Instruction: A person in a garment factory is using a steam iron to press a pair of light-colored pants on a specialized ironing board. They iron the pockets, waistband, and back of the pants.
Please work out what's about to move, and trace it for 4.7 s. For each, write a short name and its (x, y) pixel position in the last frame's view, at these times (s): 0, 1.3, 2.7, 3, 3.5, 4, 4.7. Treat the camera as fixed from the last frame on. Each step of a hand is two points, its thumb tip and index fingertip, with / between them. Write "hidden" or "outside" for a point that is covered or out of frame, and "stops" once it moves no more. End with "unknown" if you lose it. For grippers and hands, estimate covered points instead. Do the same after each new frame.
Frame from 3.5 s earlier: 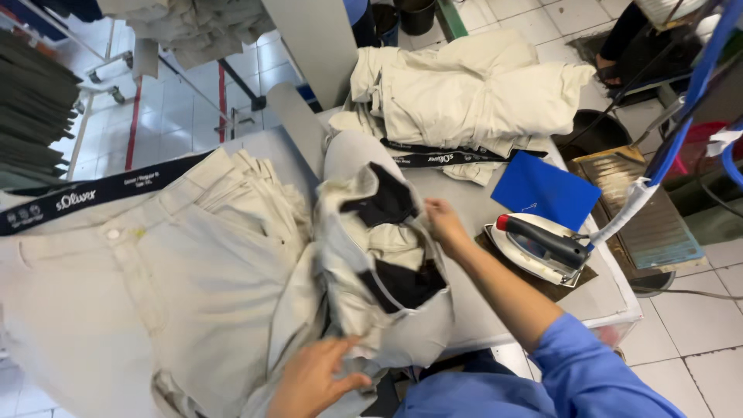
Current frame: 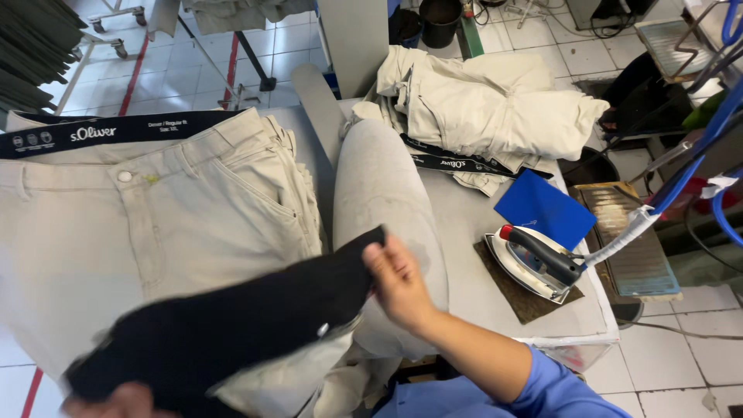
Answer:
beige pants with black pocket linings: (250, 343) (346, 302) (355, 293) (359, 299) (346, 311) (216, 343) outside
steam iron with black and red handle: (536, 261) (525, 261) (469, 248) (434, 217) (524, 246) stops
right hand: (369, 261)/(365, 259) (500, 247)/(506, 229) (450, 220)/(451, 210) (410, 197)/(411, 189) (489, 228)/(491, 221) (262, 410)/(256, 412) (226, 360)/(202, 356)

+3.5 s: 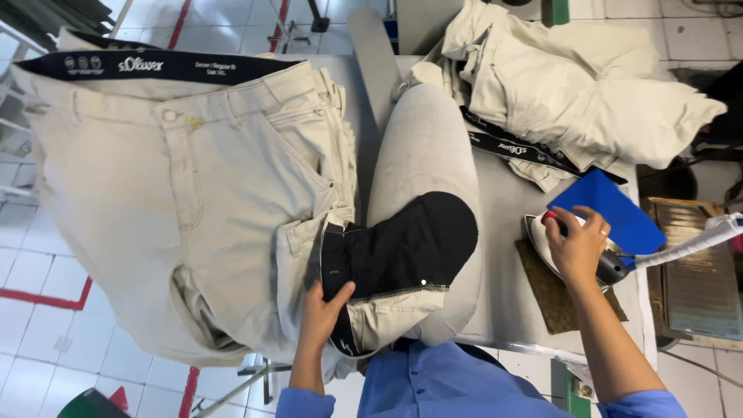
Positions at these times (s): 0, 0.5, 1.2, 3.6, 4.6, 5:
beige pants with black pocket linings: (371, 284) (242, 296) (203, 373) (154, 386) (358, 264) (361, 255)
left hand: (351, 292)/(347, 286) (280, 355)/(266, 330) outside unknown
right hand: (543, 226)/(546, 219) (278, 363)/(273, 364) (249, 313)/(228, 305) (157, 265)/(158, 271) (498, 206)/(514, 209) (554, 224)/(555, 212)

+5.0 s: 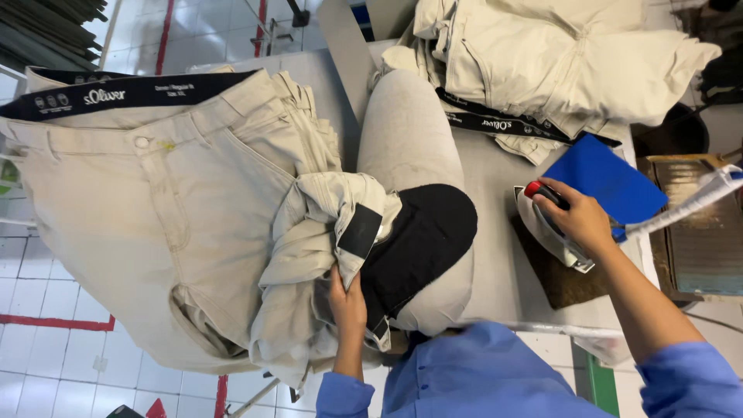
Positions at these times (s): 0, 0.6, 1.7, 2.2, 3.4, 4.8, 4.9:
beige pants with black pocket linings: (348, 255) (338, 272) (308, 271) (302, 322) (415, 291) (437, 313) (441, 316)
steam iron with black and red handle: (560, 224) (396, 238) (581, 222) stops
left hand: (358, 279)/(344, 265) (326, 296)/(326, 294) (277, 298)/(282, 284) (248, 380)/(210, 340) (378, 284)/(348, 265) (456, 287)/(462, 282) (450, 272)/(450, 262)
right hand: (540, 203)/(541, 191) (356, 263)/(349, 241) (319, 333)/(296, 337) (302, 245)/(304, 209) (463, 216)/(467, 230) (471, 284)/(464, 281) (478, 288)/(466, 284)

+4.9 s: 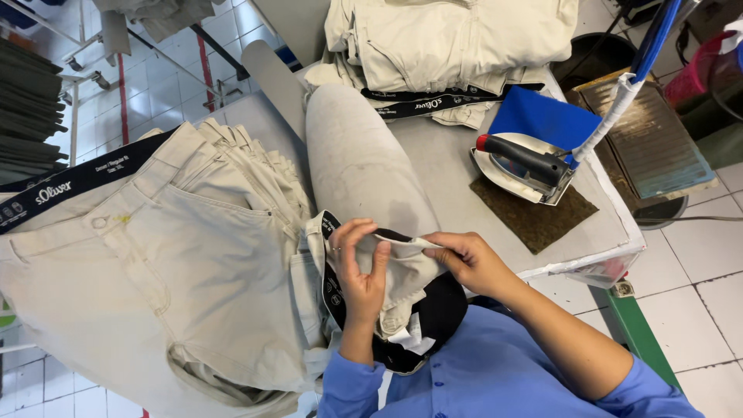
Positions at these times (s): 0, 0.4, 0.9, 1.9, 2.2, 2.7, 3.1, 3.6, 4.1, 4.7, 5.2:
beige pants with black pocket linings: (397, 290) (404, 294) (403, 292) (392, 302) (352, 314) (382, 272) (391, 269) (390, 272) (383, 269) (391, 267) outside
steam iron with black and red handle: (522, 166) (522, 166) (522, 166) (522, 166) (522, 166) (522, 166) (512, 169) (403, 190) (497, 235) (543, 182) (543, 182)
left hand: (388, 248)/(387, 239) (415, 260)/(411, 263) (405, 250)/(400, 248) (388, 259)/(378, 259) (320, 283)/(295, 278) (349, 214)/(349, 221) (357, 218)/(357, 225) (348, 217)/(346, 221) (342, 231)/(332, 224) (346, 303)/(353, 297) outside
right hand: (427, 255)/(415, 255) (443, 237)/(433, 251) (427, 244)/(426, 228) (403, 263)/(405, 251) (354, 291)/(355, 290) (405, 212)/(416, 208) (495, 165)/(494, 142) (371, 200)/(394, 183) (483, 233)/(495, 228) (438, 205)/(442, 193) outside

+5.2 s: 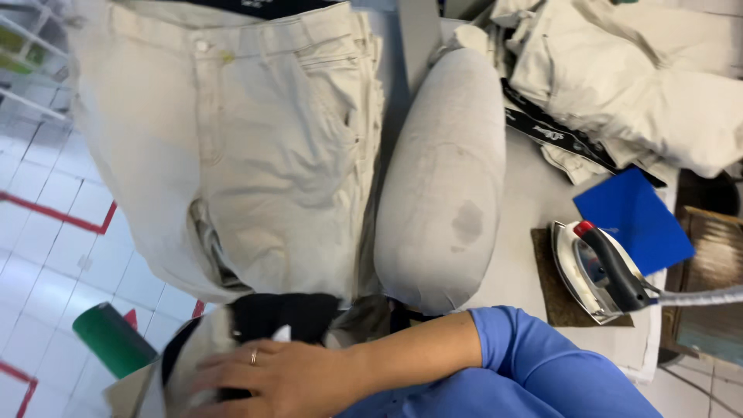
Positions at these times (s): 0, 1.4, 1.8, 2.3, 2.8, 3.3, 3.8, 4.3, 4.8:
beige pants with black pocket linings: (250, 337) (428, 279) (440, 319) (412, 320) (438, 289) (430, 271) (439, 226) (450, 224) (437, 235)
steam iron with black and red handle: (601, 271) (601, 271) (601, 271) (601, 271) (601, 271) (601, 271) (601, 271) (601, 271) (587, 262)
left hand: (252, 390)/(242, 375) (388, 262)/(373, 265) (421, 330)/(397, 324) (383, 337)/(354, 341) (383, 278)/(369, 273) (390, 241)/(388, 245) (406, 148)/(401, 152) (465, 271)/(484, 245) (422, 231)/(423, 200)
right hand: outside/(204, 407) (512, 267)/(511, 261) (434, 349)/(451, 339) (450, 355)/(452, 348) (508, 285)/(509, 285) (487, 230)/(492, 263) (523, 144)/(517, 170) (495, 243)/(492, 217) (577, 222)/(586, 210)

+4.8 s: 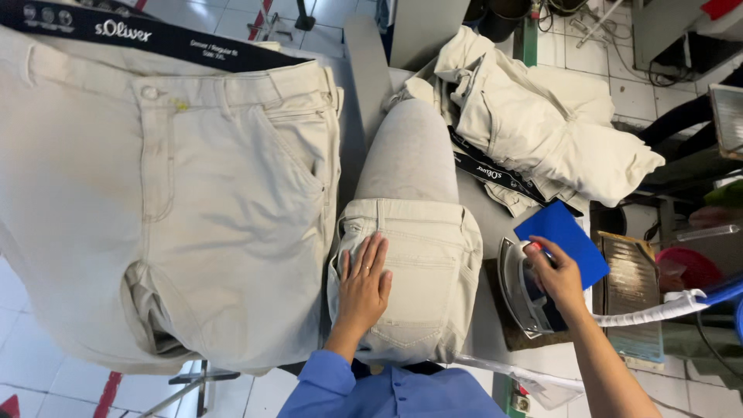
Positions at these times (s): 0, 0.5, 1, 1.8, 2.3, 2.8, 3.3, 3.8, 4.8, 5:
beige pants with black pocket linings: (406, 279) (395, 282) (389, 273) (398, 272) (405, 271) (376, 289) (384, 354) (407, 276) (380, 286) (361, 280)
steam iron with black and red handle: (534, 288) (390, 225) (446, 236) (468, 348) (456, 362) (551, 303) (551, 303) (551, 303) (414, 234) (389, 216)
left hand: (391, 275)/(390, 245) (335, 234)/(337, 210) (346, 235)/(355, 214) (349, 283)/(343, 256) (360, 322)/(346, 322) (284, 316)/(284, 310) (372, 363)/(349, 354) (372, 218)/(357, 222) (357, 215)/(360, 197) (326, 259)/(327, 238)
right hand: (525, 255)/(530, 243) (366, 197)/(367, 183) (427, 210)/(426, 197) (460, 344)/(454, 327) (440, 364)/(433, 341) (496, 256)/(497, 240) (414, 376)/(433, 361) (474, 234)/(478, 230) (394, 225)/(393, 207) (369, 189)/(373, 177)

